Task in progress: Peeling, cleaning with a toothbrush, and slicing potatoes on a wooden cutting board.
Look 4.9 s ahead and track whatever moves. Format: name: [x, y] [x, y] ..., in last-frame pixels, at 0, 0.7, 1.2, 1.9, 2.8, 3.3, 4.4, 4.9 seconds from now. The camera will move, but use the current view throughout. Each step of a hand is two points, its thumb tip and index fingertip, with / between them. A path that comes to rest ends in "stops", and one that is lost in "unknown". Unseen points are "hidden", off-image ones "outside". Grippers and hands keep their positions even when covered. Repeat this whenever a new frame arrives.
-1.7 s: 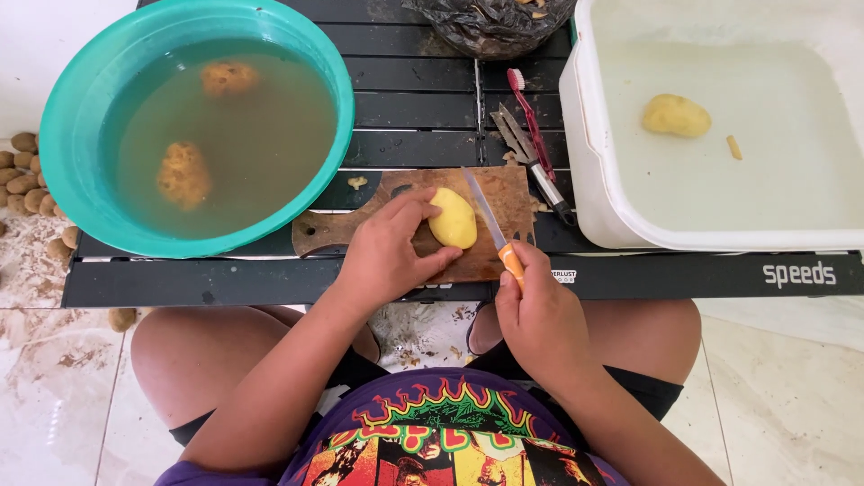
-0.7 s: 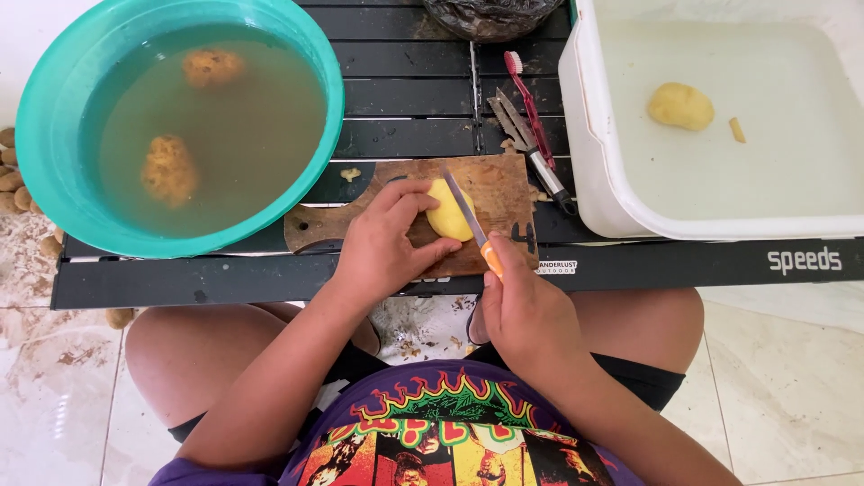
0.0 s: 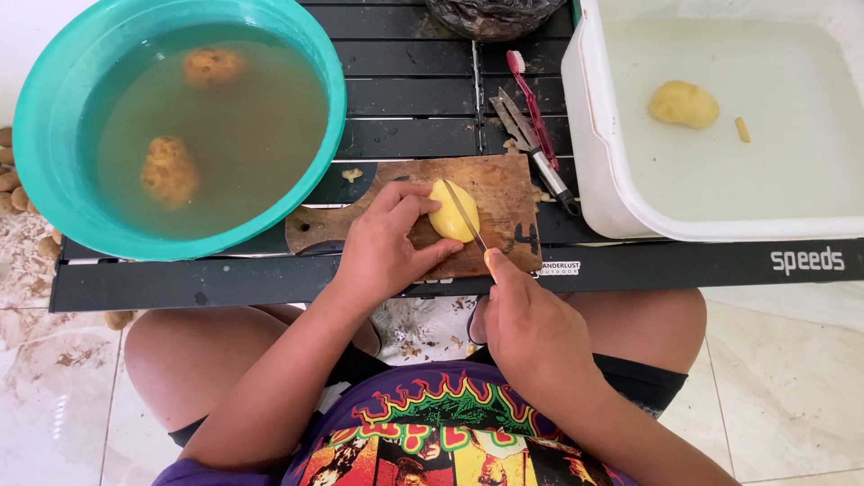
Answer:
orange-handled knife: [481, 243] [469, 237] [464, 236] [466, 242] [516, 214] [514, 164] [474, 248] [471, 252]
peeled potato: [452, 211] [452, 216] [450, 219] [448, 218] [433, 232] [422, 235] [435, 233] [435, 230]
peeled potato half: hidden hidden hidden hidden [462, 211] [502, 198] [499, 222] [499, 222]
left hand: [453, 247]/[433, 208] [458, 251]/[437, 217] [465, 256]/[446, 189] [464, 261]/[443, 183] [457, 269]/[434, 191] [413, 266]/[430, 200] [443, 266]/[432, 216] [437, 254]/[432, 222]
right hand: [492, 302]/[499, 252] [480, 286]/[473, 239] [479, 288]/[471, 237] [477, 291]/[467, 240] [526, 257]/[535, 216] [500, 215]/[527, 156] [489, 286]/[491, 250] [484, 297]/[484, 254]

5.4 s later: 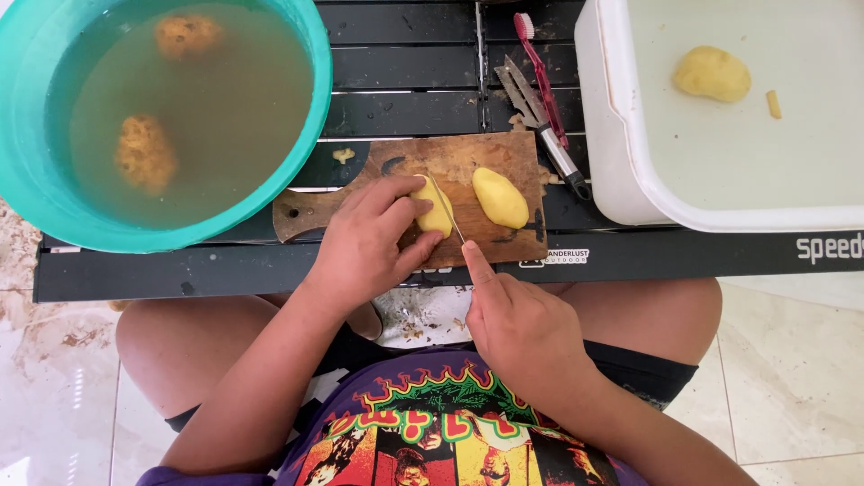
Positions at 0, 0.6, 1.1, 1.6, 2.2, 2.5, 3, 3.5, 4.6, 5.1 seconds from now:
right hand: [482, 296]/[475, 240] [472, 279]/[458, 230] [490, 303]/[478, 253] [482, 302]/[479, 219] [473, 294]/[466, 236] [473, 297]/[462, 238] [464, 299]/[463, 234] [463, 297]/[456, 237] [478, 293]/[476, 236] [486, 298]/[486, 249]

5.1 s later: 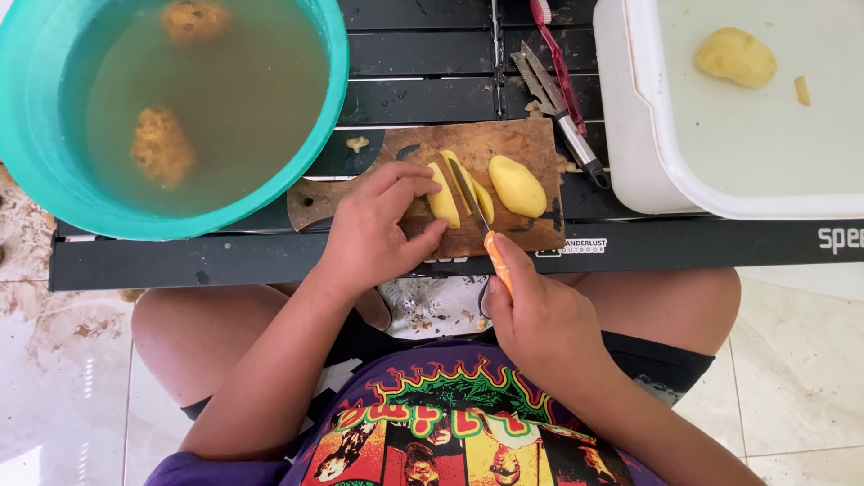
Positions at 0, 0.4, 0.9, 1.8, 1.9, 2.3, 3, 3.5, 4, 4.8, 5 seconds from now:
orange-handled knife: [485, 229] [469, 234] [463, 233] [450, 214] [451, 217] [456, 232] [478, 231] [457, 222] [460, 238] stops
peeled potato: [441, 196] [443, 197] [441, 196] [439, 194] [439, 196] [437, 194] [427, 191] [437, 201] [434, 208] stops
left hand: [439, 223]/[436, 197] [439, 226]/[434, 192] [438, 224]/[434, 188] [443, 219]/[435, 197] [443, 218]/[434, 197] [441, 220]/[431, 197] [420, 213]/[415, 171] [439, 222]/[433, 196] [433, 230]/[428, 196] [433, 231]/[436, 181] [432, 230]/[442, 182]
right hand: [497, 285]/[497, 236] [488, 290]/[489, 240] [476, 294]/[479, 243] [464, 272]/[456, 222] [466, 273]/[456, 223] [474, 286]/[467, 239] [494, 280]/[494, 231] [472, 275]/[464, 225] [482, 298]/[475, 244] stops

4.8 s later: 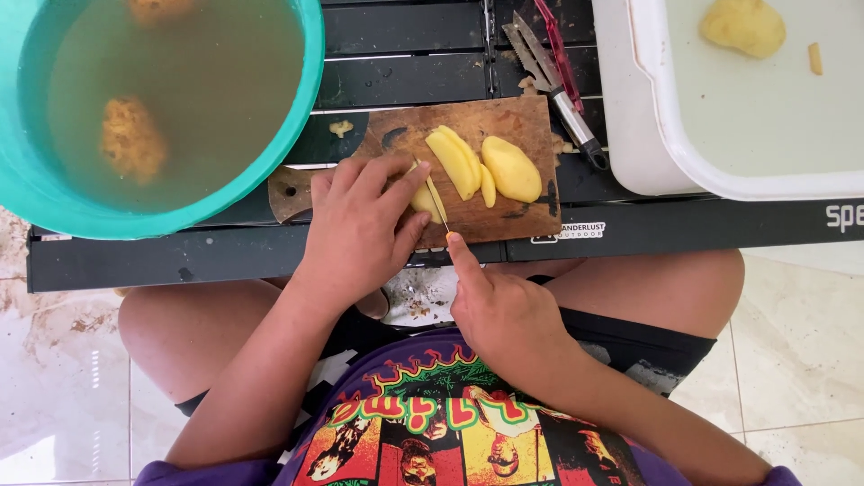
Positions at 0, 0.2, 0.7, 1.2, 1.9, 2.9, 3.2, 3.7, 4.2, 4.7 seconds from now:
orange-handled knife: [444, 224] [447, 221] [480, 272] [494, 238] [467, 236] [444, 219] [450, 231] [485, 275] [460, 235] [450, 235]
left hand: [423, 216]/[425, 162] [423, 214]/[431, 163] [416, 211]/[424, 178] [421, 205]/[428, 176] [425, 206]/[412, 167] [424, 210]/[427, 181] [422, 211]/[426, 183] [419, 208]/[423, 171] [422, 208]/[407, 173] [417, 209]/[415, 170]
right hand: [467, 288]/[461, 233] [471, 288]/[465, 232] [513, 331]/[501, 279] [514, 305]/[516, 244] [494, 289]/[486, 240] [468, 277]/[452, 226] [476, 290]/[462, 237] [520, 337]/[510, 278] [484, 292]/[476, 240] [473, 301]/[465, 243]

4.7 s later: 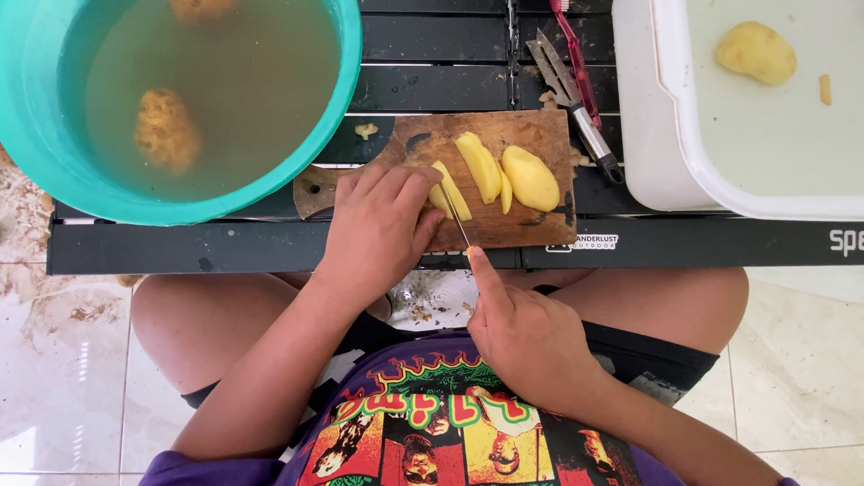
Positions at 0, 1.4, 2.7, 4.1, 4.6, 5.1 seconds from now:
orange-handled knife: [466, 239] [500, 279] [463, 233] [474, 249] [471, 244] [458, 245]
peeled potato: [440, 196] [439, 192] [438, 195] [418, 191] [426, 199] [429, 202]
left hand: [435, 211]/[436, 173] [432, 209]/[438, 181] [430, 210]/[435, 165] [415, 206]/[411, 190] [420, 220]/[423, 193] [428, 215]/[425, 203]
right hand: [485, 305]/[480, 248] [535, 345]/[527, 286] [482, 298]/[480, 239] [500, 313]/[497, 251] [492, 308]/[491, 247] [484, 304]/[477, 248]

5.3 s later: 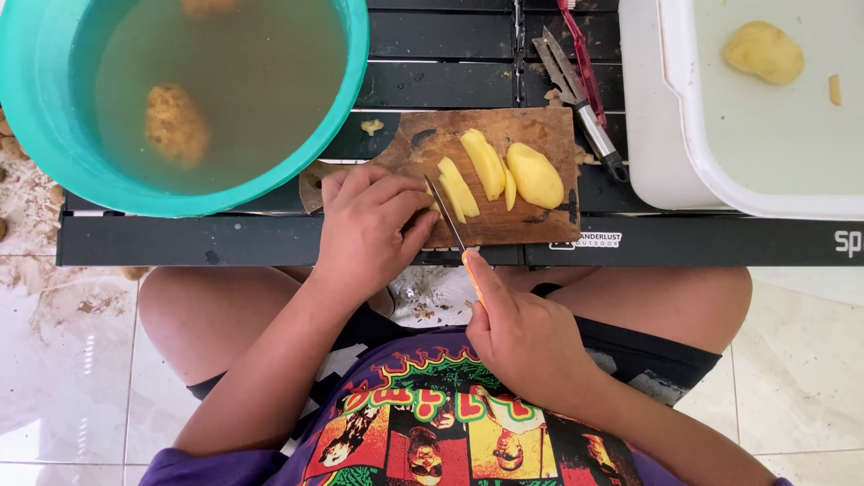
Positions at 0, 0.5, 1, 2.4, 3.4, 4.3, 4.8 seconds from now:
orange-handled knife: [462, 246] [455, 243] [467, 238] [467, 229] [502, 229] [488, 240] [483, 244]
left hand: [430, 213]/[429, 203] [427, 211]/[427, 199] [428, 210]/[426, 202] [427, 197]/[427, 183] [441, 221]/[452, 186] [449, 251]/[452, 201] [448, 255]/[451, 205]
right hand: [485, 307]/[477, 252] [477, 307]/[472, 251] [485, 301]/[485, 241] [501, 278]/[477, 243] [536, 281]/[533, 238] [515, 294]/[512, 248] [506, 303]/[501, 248]

